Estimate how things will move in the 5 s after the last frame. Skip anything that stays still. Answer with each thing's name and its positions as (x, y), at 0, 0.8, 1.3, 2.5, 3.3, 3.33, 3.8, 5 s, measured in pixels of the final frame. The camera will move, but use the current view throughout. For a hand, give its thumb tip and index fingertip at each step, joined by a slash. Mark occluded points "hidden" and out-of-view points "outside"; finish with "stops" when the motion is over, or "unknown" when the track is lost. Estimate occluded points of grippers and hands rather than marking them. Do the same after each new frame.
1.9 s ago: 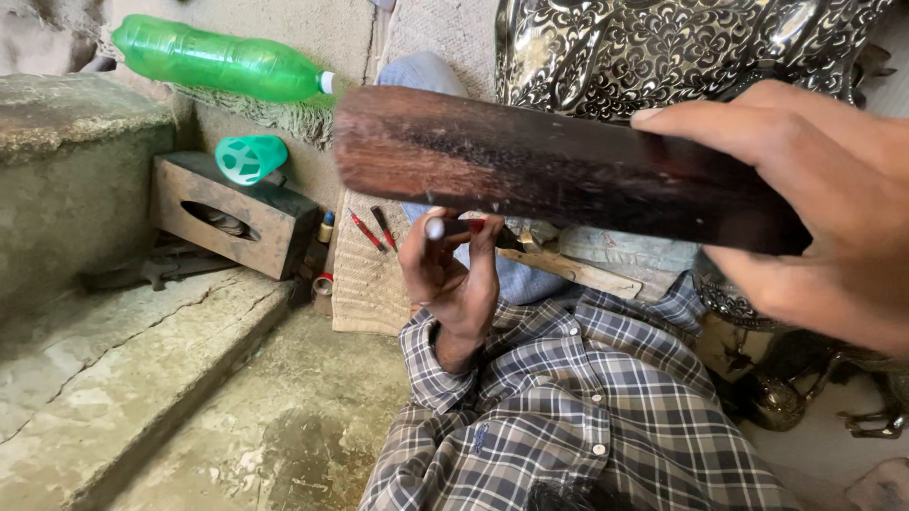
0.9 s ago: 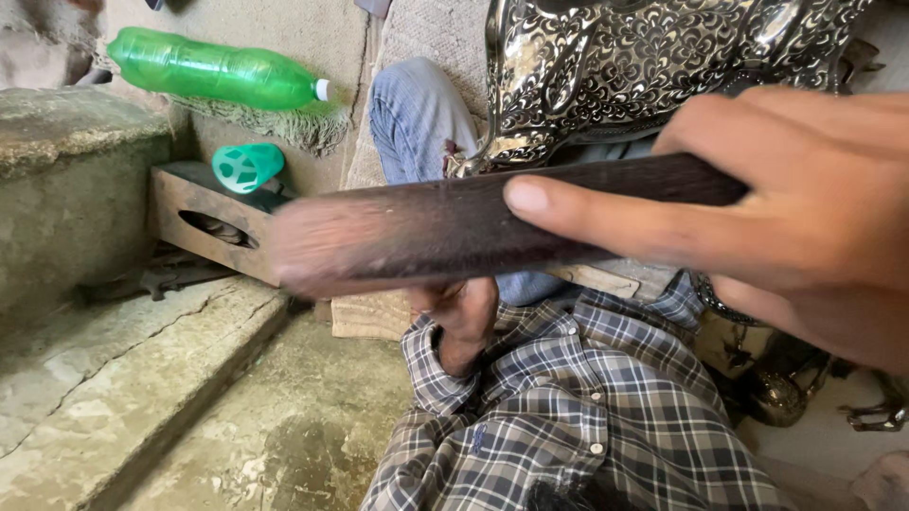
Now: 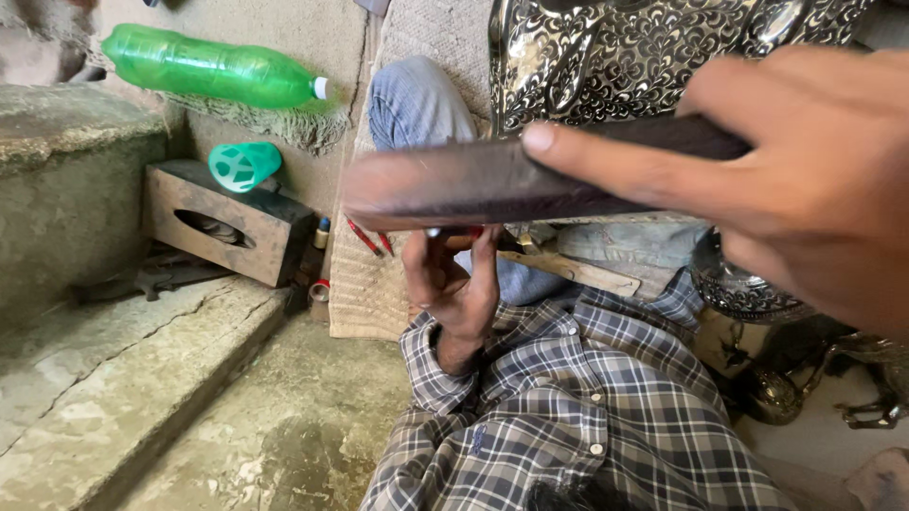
dark wooden mallet stick: (561, 173) (584, 172) (603, 158) outside outside outside hidden outside
metal chisel with red band: (476, 231) (486, 227) (492, 221) (555, 62) (635, 64) (638, 68) (659, 77) (657, 87)
left hand: (486, 235)/(436, 218) (500, 225)/(471, 204) (508, 222)/(478, 193) (569, 91)/outside (641, 101)/outside (643, 102)/outside (659, 111)/(675, 7) (651, 123)/(681, 19)
right hand: (702, 192)/(567, 166) (715, 191)/(604, 139) (739, 169)/(620, 124) (851, 292)/(887, 300) outside outside outside outside

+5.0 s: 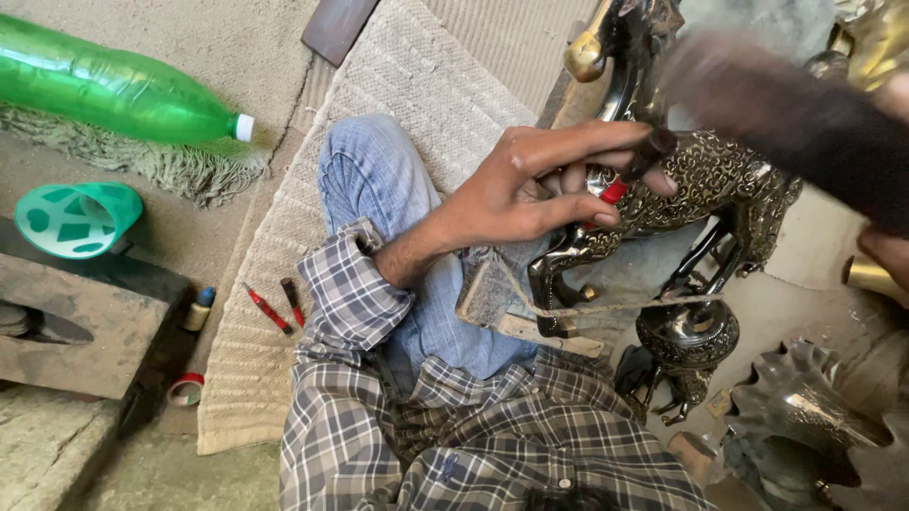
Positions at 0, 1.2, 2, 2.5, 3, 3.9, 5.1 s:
dark wooden mallet stick: (810, 135) (853, 118) (758, 189) (771, 177) (765, 179) (785, 196) (800, 199)
metal chisel with red band: (619, 186) (616, 210) (604, 219) (611, 219) (607, 223) (598, 234) (574, 240)
left hand: (607, 212)/(646, 141) (606, 235)/(647, 176) (597, 234)/(641, 179) (595, 238)/(645, 184) (594, 245)/(644, 184) (579, 255)/(631, 208) (553, 258)/(609, 217)
right hand: (816, 208)/(833, 201) (797, 235)/(819, 227) (787, 248)/(816, 248) (789, 246)/(820, 248) (796, 247)/(812, 245) (804, 252)/(824, 245) (756, 270)/(766, 227)

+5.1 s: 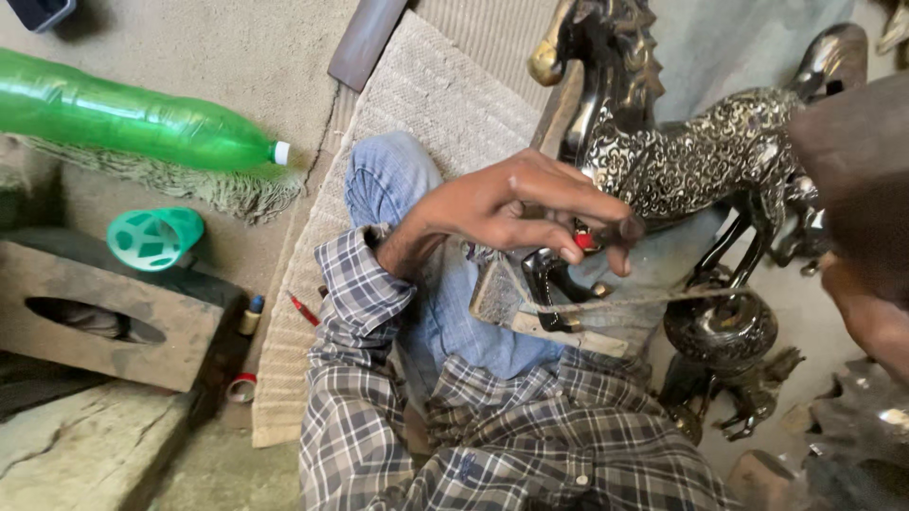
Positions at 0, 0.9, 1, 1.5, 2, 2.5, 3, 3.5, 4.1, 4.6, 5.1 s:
dark wooden mallet stick: (866, 185) (766, 220) (678, 249) (685, 245) (685, 266) (710, 303) (680, 315) (684, 319) (742, 329) (747, 357) (718, 296)
metal chisel with red band: (589, 238) (563, 244) (555, 242) (560, 241) (557, 245) (554, 251) (545, 260) (547, 261) (550, 253) (542, 259) (534, 218)
left hand: (571, 258)/(622, 214) (542, 255)/(595, 228) (541, 251)/(592, 225) (539, 254)/(591, 226) (537, 262)/(590, 234) (533, 263)/(589, 241) (524, 270)/(584, 253) (526, 275)/(585, 253) (530, 263)/(585, 235) (519, 274)/(579, 252) (529, 246)/(562, 200)
right hand: (820, 266)/(827, 218) (749, 279)/(752, 233) (743, 278)/(754, 240) (733, 292)/(735, 256) (703, 317)/(720, 283) (662, 348)/(707, 310) (631, 351)/(699, 326) (642, 345)/(695, 313) (661, 352)/(755, 330) (668, 352)/(695, 335) (702, 323)/(764, 307)

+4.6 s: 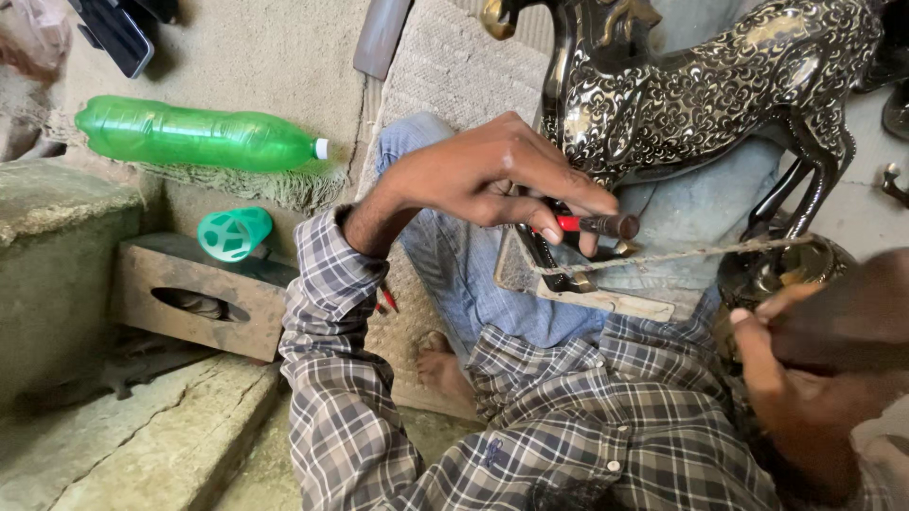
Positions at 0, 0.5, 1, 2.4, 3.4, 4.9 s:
dark wooden mallet stick: (852, 319) (807, 248) (795, 192) (884, 101) (785, 79) (697, 94)
metal chisel with red band: (575, 223) (560, 180) (580, 175) (581, 179) (562, 156) (534, 164)
left hand: (554, 241)/(614, 212) (559, 210)/(589, 158) (568, 206)/(608, 146) (570, 196)/(609, 147) (562, 181)/(586, 113) (543, 167)/(536, 123)
right hand: (747, 318)/(780, 296) (792, 282)/(862, 257) (807, 250)/(867, 203) (827, 196)/(830, 144) (871, 142)/(830, 72) (846, 114)/(713, 68)

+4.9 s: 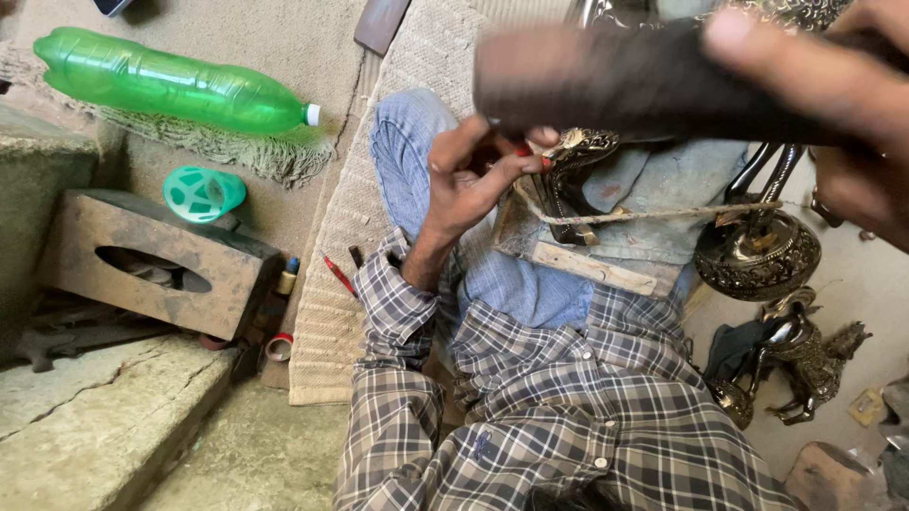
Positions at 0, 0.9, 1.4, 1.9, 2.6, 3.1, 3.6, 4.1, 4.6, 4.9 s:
dark wooden mallet stick: (682, 82) (687, 106) (676, 100) (675, 97) (671, 133) (670, 88) (668, 123) (662, 102) (656, 117) (648, 120)
metal chisel with red band: (523, 152) (526, 160) (524, 152) (530, 158) (527, 160) (525, 162) (525, 169) (519, 173) (511, 180) (505, 182)
left hand: (530, 157)/(528, 112) (526, 160)/(525, 131) (529, 159)/(529, 130) (534, 168)/(536, 142) (532, 172)/(531, 145) (528, 171)/(521, 140) (532, 173)/(530, 135) (528, 182)/(529, 143) (519, 188)/(516, 140) (516, 192)/(512, 144)
right hand: (803, 109)/(701, 52) (805, 124)/(713, 63) (819, 131)/(709, 69) (834, 142)/(711, 76) (823, 139)/(707, 77) (789, 143)/(692, 73) (808, 135)/(715, 61) (785, 145)/(699, 63) (744, 142)/(671, 67) (764, 159)/(665, 84)

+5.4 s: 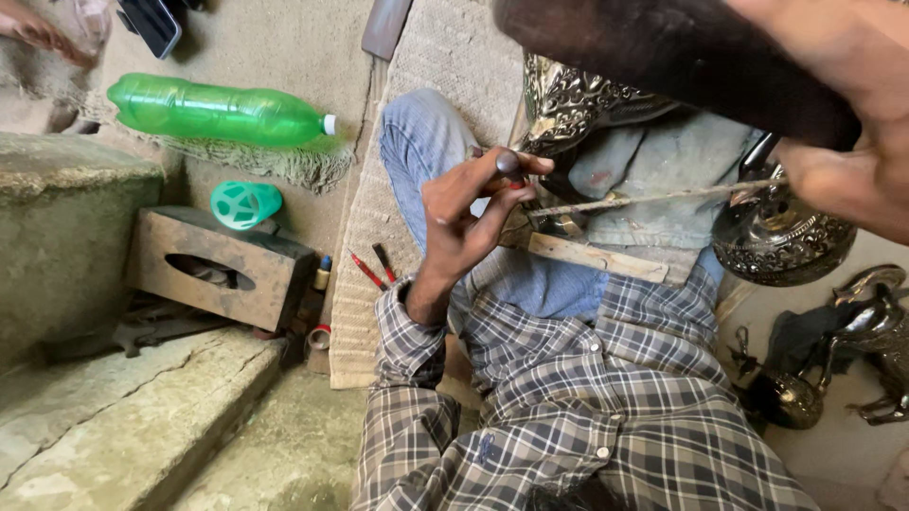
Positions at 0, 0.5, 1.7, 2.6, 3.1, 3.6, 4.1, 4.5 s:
dark wooden mallet stick: (682, 57) (660, 122) (687, 70) (635, 175) (643, 117) (791, 155) (666, 116) (693, 74)
metal chisel with red band: (516, 182) (515, 184) (520, 188) (491, 203) (477, 117) (493, 183) (508, 207) (508, 201)
thin twine rope: (648, 197) (648, 197) (648, 197) (584, 210) (597, 138) (620, 148) (583, 147) (583, 147)
left hand: (525, 185)/(515, 145) (527, 187)/(521, 147) (528, 193)/(524, 147) (498, 209)/(490, 175) (481, 117)/(465, 87) (504, 192)/(476, 145) (515, 211)/(492, 174) (518, 208)/(495, 167)
right hand: (795, 121)/(675, 72) (800, 129)/(687, 66) (824, 138)/(683, 83) (637, 254)/(614, 135) (631, 218)/(626, 96) (728, 238)/(727, 100) (710, 198)/(719, 77) (731, 175)/(690, 74)

